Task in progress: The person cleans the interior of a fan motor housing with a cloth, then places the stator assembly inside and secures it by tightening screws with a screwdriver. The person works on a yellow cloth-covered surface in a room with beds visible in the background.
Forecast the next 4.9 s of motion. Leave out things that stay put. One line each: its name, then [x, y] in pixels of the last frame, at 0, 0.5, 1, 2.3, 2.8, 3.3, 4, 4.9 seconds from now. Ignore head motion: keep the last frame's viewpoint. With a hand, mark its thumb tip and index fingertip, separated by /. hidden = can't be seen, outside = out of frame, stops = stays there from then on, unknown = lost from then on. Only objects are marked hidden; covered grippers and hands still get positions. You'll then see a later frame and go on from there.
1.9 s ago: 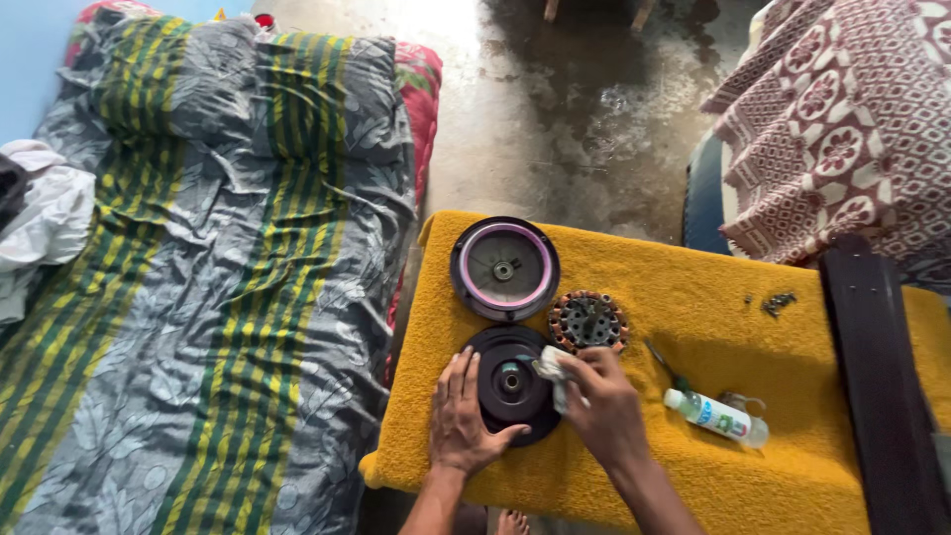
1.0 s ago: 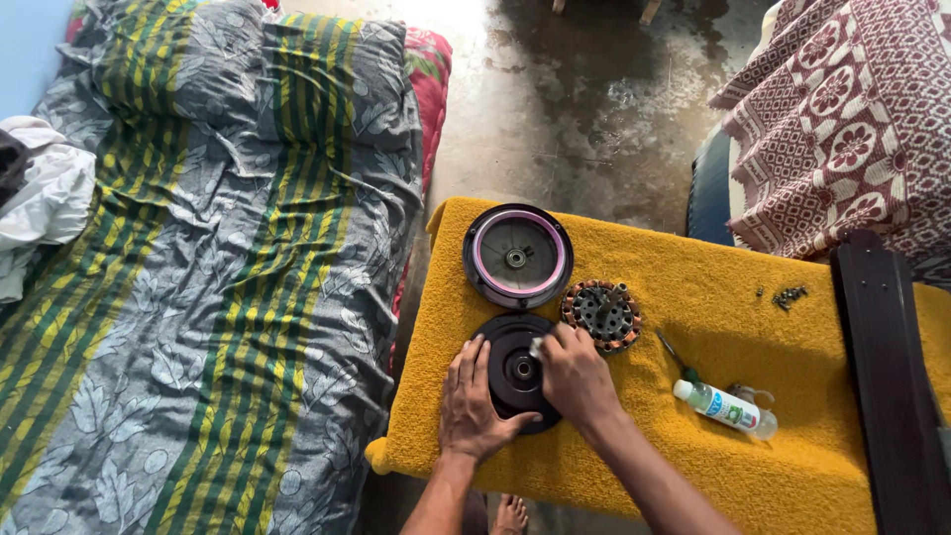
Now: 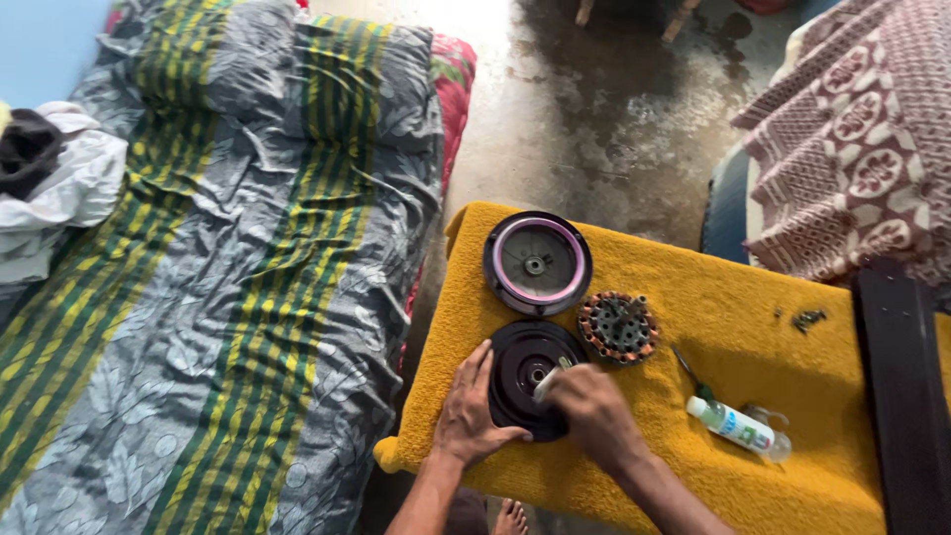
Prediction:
small white cleaning rag: [547, 385] [552, 394] [532, 398] [544, 359] [594, 398] hidden hidden [537, 348]
left hand: [528, 439]/[486, 348] [530, 436]/[486, 347] [516, 434]/[492, 346] [513, 439]/[471, 360] [520, 440]/[469, 359] [519, 433]/[478, 353] stops
right hand: [563, 395]/[547, 396] [545, 422]/[525, 412] [523, 422]/[506, 401] [504, 373]/[491, 364] [583, 416]/[568, 404] [537, 364]/[519, 354] [509, 389]/[510, 386] [561, 351]/[555, 331]

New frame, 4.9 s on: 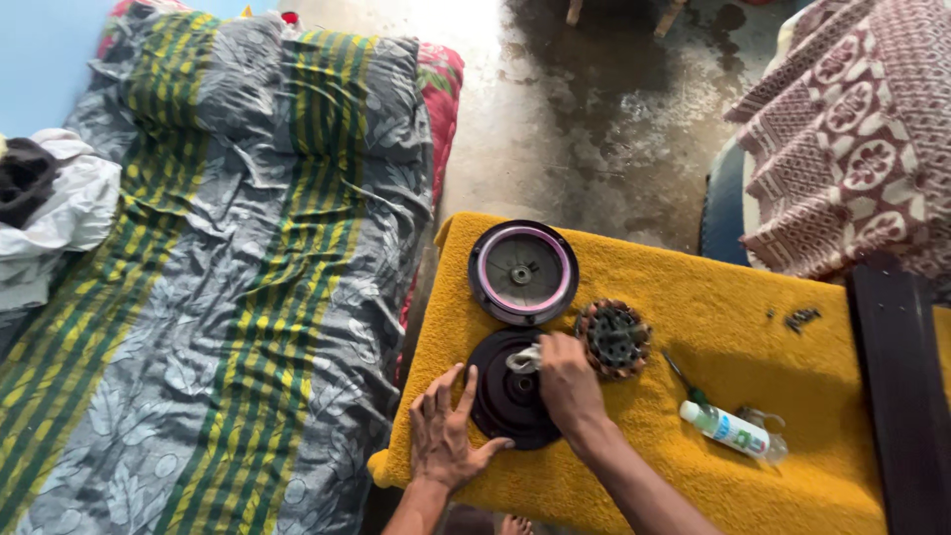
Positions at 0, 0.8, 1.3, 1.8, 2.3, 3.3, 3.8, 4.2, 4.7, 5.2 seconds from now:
small white cleaning rag: [526, 358] [520, 433] [510, 409] [504, 381] [522, 353] [533, 347] [525, 349] [535, 391] [536, 348] [513, 369]
left hand: [511, 446]/[469, 367] [498, 444]/[477, 365] [509, 447]/[478, 366] [511, 443]/[477, 365] [509, 427]/[489, 345] [510, 423]/[497, 339] stops
right hand: [549, 360]/[543, 340] [533, 446]/[534, 427] [525, 415]/[520, 401] [512, 399]/[511, 379] [535, 361]/[530, 348] [552, 366]/[545, 354] [542, 366]/[534, 358] [543, 395]/[538, 390] [545, 360]/[539, 351] [521, 368]/[518, 369]

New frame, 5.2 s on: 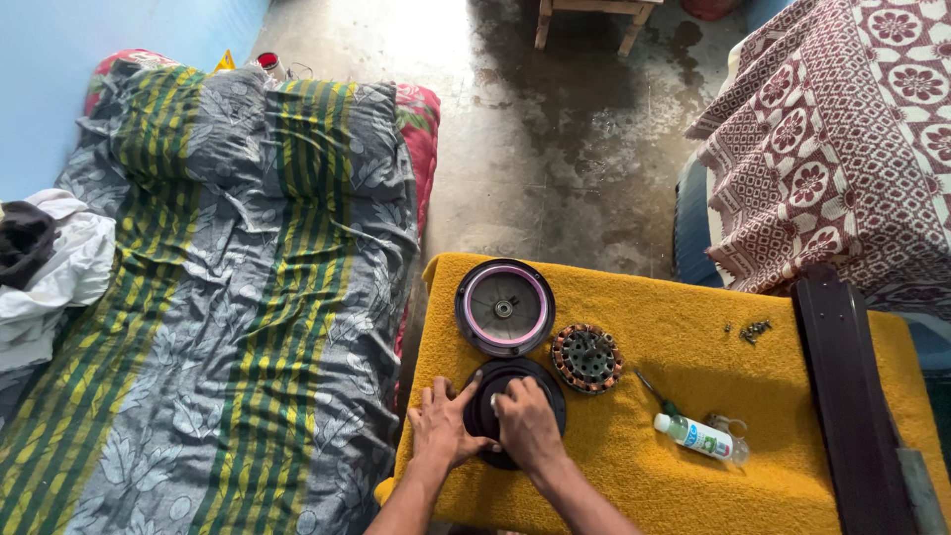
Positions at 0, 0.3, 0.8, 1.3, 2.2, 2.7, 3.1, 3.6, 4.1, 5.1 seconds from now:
dark round fan motor cover: [513, 413] [513, 413] [513, 413] [513, 413] [513, 413] [513, 413] [515, 421] [519, 427] [537, 437] [667, 336]
small white cleaning rag: [496, 401] [521, 411] [501, 381] [514, 367] [547, 422] [521, 435] [615, 442] stops
left hand: [493, 453]/[479, 374] [494, 448]/[475, 372] [492, 454]/[475, 376] [483, 459]/[471, 381] [487, 461]/[469, 372] [488, 460]/[469, 373] [495, 426]/[465, 381] [516, 417]/[467, 393] [517, 415]/[511, 403] [584, 375]/[559, 361]
right hand: [503, 402]/[500, 403] [526, 409]/[530, 407] [502, 388]/[504, 388] [517, 376]/[518, 372] [539, 436]/[549, 438] [532, 427]/[537, 427] [539, 440]/[569, 413] [541, 429]/[576, 412] [565, 398]/[566, 422] [694, 354]/[688, 344]

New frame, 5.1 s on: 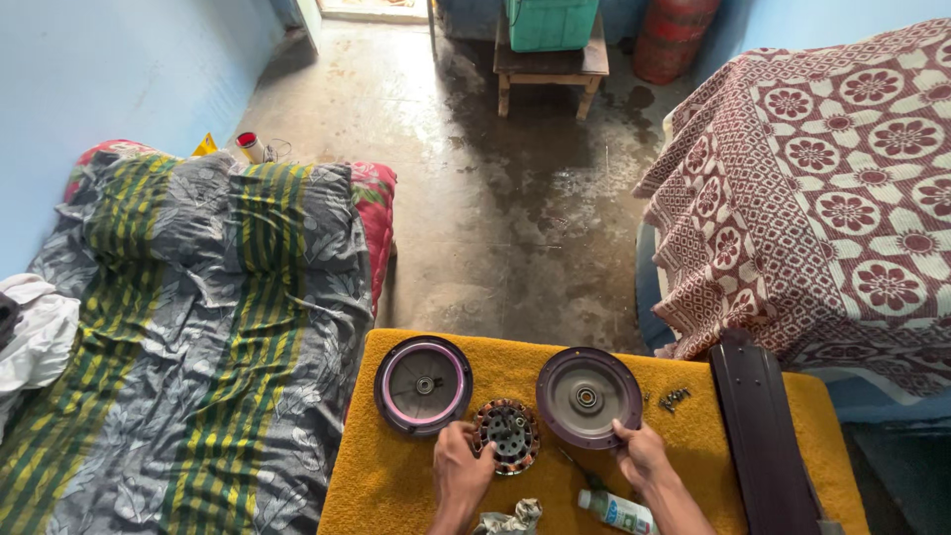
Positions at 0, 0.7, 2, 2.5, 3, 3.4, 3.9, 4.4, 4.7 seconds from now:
dark round fan motor cover: [588, 397] [578, 399] [552, 422] [544, 414] [544, 414] [544, 414] [544, 414] [547, 420] [547, 422]
stator with copper windings: [505, 437] [498, 434] [498, 426] [519, 423] [560, 437] [561, 437] [568, 426] [586, 426] [592, 423]
left hand: [491, 446]/[469, 431] [492, 442]/[475, 430] [494, 439]/[479, 424] [517, 443]/[508, 425] [507, 412]/[494, 402] [541, 427]/[548, 415] [539, 416]/[542, 404] [517, 436]/[511, 428] [517, 437]/[514, 426]
right hand: [614, 415]/[611, 404] [607, 433]/[649, 413] [574, 464]/[573, 455] [554, 441]/[553, 428] [562, 452]/[553, 449] [573, 430]/[562, 420] [603, 393]/[572, 402] [615, 402]/[585, 395] [623, 405]/[592, 398]

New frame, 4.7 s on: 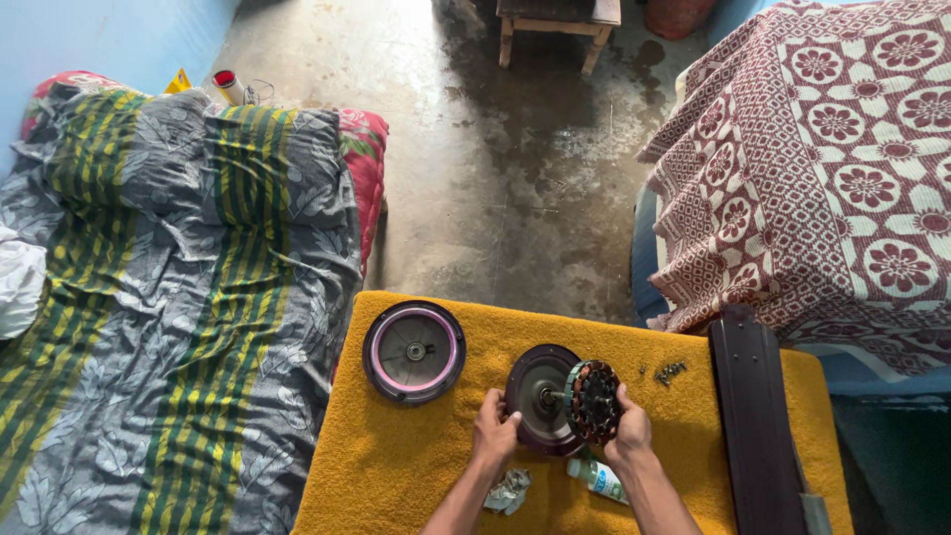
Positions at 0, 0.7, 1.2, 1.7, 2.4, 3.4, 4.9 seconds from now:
dark round fan motor cover: [547, 400] [552, 421] [557, 428] [559, 418] [535, 432] [527, 421] [543, 405]
stator with copper windings: [590, 401] [586, 423] [564, 421] hidden hidden hidden [542, 393]
left hand: [517, 413]/[514, 402] [529, 428]/[525, 413] [522, 438]/[519, 418] [600, 486]/[581, 443] [512, 424]/[514, 406] [513, 420]/[503, 406] [546, 446]/[547, 405]
right hand: [623, 386]/[593, 378] [616, 393]/[583, 399] [575, 395]/[583, 373] [594, 410]/[566, 390] [573, 401]/[537, 404] [550, 414]/[545, 402] [569, 385]/[555, 392]

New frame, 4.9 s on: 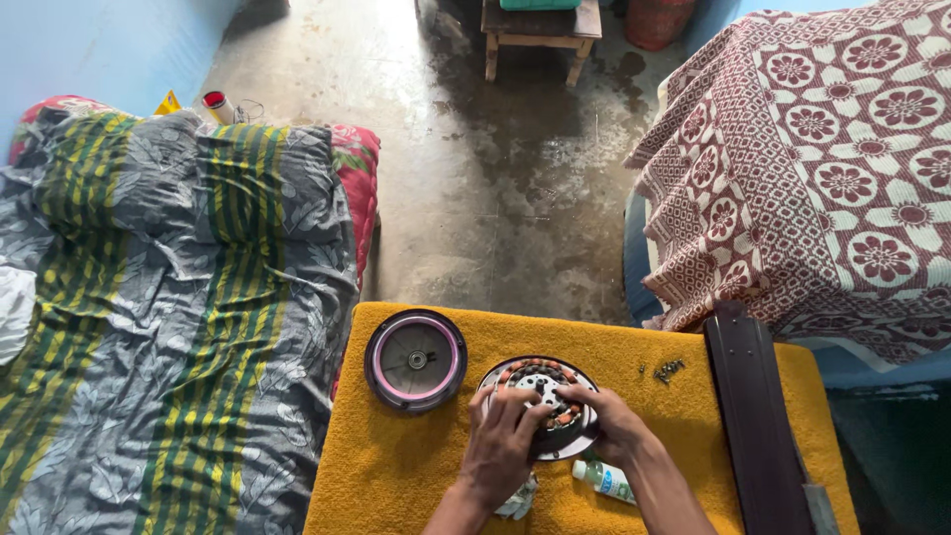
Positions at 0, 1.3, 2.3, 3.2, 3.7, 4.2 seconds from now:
dark round fan motor cover: [539, 409] [531, 417] [513, 417] [515, 414] [518, 417] [511, 409]
stator with copper windings: [538, 397] [531, 417] [515, 416] [515, 413] [518, 415] [513, 406]
green-handled screwdriver: hidden hidden [616, 426] [546, 397] [551, 398] [610, 438]
left hand: [544, 449]/[542, 408] [516, 419]/[509, 402] [497, 412]/[489, 407] [504, 407]/[497, 400] [508, 406]/[499, 400] [495, 402]/[487, 392]
right hand: [564, 388]/[550, 395] [544, 419]/[550, 381] [631, 403]/[629, 420] [538, 358]/[545, 399] [554, 352]/[558, 393] [601, 395]/[606, 397]

